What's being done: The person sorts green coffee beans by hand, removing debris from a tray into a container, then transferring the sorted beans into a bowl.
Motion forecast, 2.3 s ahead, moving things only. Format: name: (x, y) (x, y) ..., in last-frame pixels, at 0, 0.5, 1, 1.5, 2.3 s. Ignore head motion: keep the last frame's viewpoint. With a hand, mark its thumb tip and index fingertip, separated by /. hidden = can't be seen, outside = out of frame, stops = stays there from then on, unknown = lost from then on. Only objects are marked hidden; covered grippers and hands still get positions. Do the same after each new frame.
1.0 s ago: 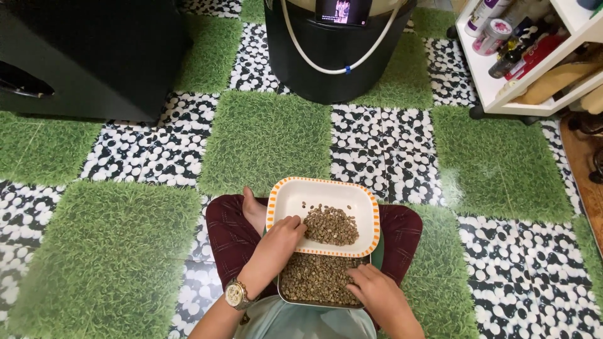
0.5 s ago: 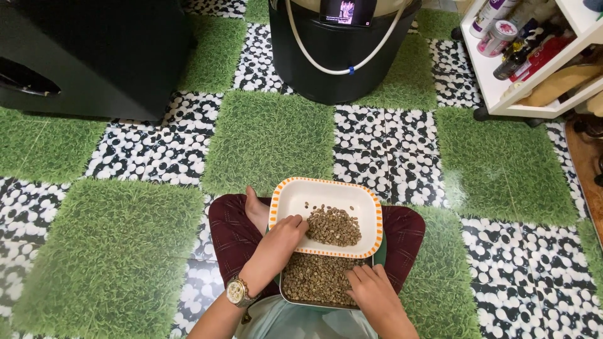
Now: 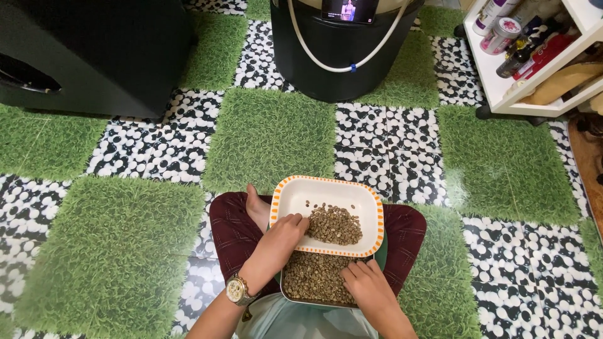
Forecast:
left hand: (298, 237)/(303, 229) (311, 252)/(311, 246) (316, 281)/(310, 272) (312, 278)/(312, 271) (308, 279)/(314, 271)

